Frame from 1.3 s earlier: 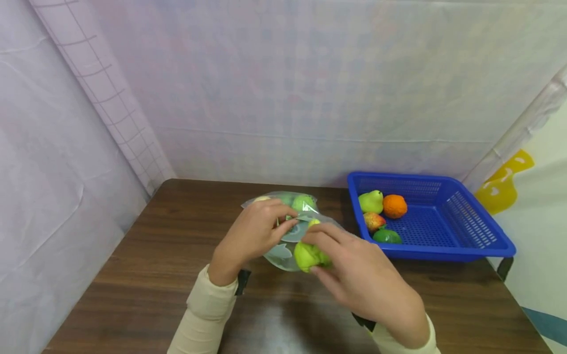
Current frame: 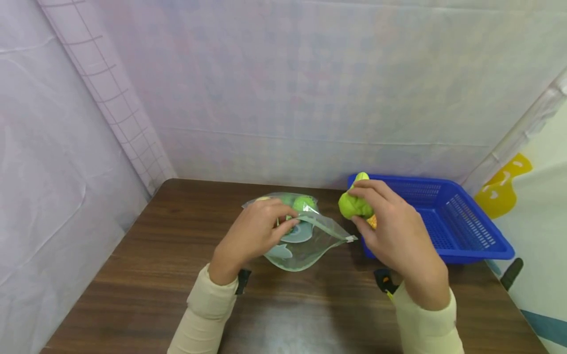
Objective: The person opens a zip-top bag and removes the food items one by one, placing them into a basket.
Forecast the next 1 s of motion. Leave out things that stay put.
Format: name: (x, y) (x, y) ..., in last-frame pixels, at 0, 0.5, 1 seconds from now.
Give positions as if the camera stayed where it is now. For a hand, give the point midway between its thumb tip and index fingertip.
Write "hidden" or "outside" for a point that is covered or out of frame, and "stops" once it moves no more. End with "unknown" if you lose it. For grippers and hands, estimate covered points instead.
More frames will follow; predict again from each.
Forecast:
yellow-green toy artichoke: (356, 201) (365, 192) (374, 185)
right hand: (348, 206) (359, 194) (369, 185)

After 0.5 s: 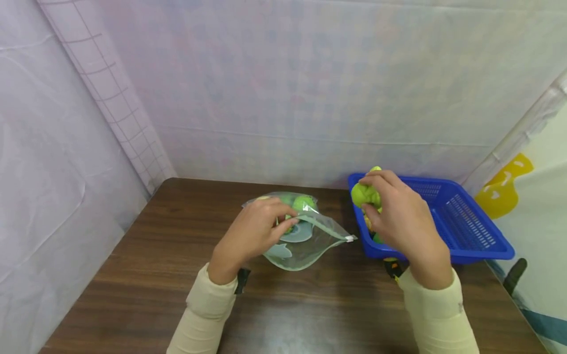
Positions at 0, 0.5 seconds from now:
right hand: (359, 194) (369, 185)

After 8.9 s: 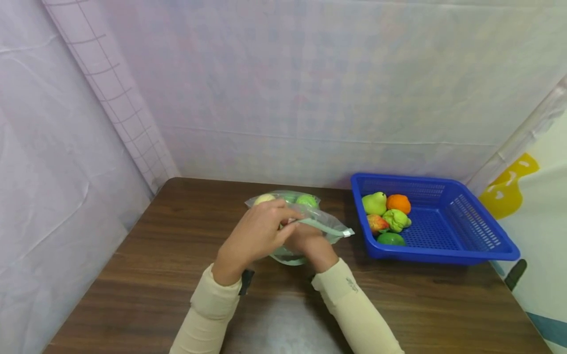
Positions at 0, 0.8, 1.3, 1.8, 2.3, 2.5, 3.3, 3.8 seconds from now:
clear zip-top bag: (301, 223) (303, 222) (303, 220) (303, 220) (302, 220) (302, 220) (293, 233) (300, 226)
bright green bumpy toy cabbage: hidden (288, 226) (288, 234) (292, 243) (296, 248) (299, 249) (310, 226) (328, 202)
left hand: (299, 221) (291, 215) (289, 211) stops
right hand: (281, 234) (282, 225) (284, 233) (285, 241) (289, 248) (292, 250) (306, 231) (322, 205)

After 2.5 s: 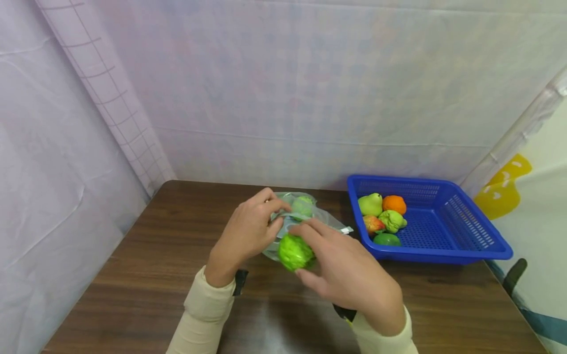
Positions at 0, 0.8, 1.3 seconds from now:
clear zip-top bag: (299, 222) (290, 235) (297, 228)
bright green bumpy toy cabbage: (296, 251) (306, 228) (323, 204)
right hand: (288, 252) (302, 233) (318, 207)

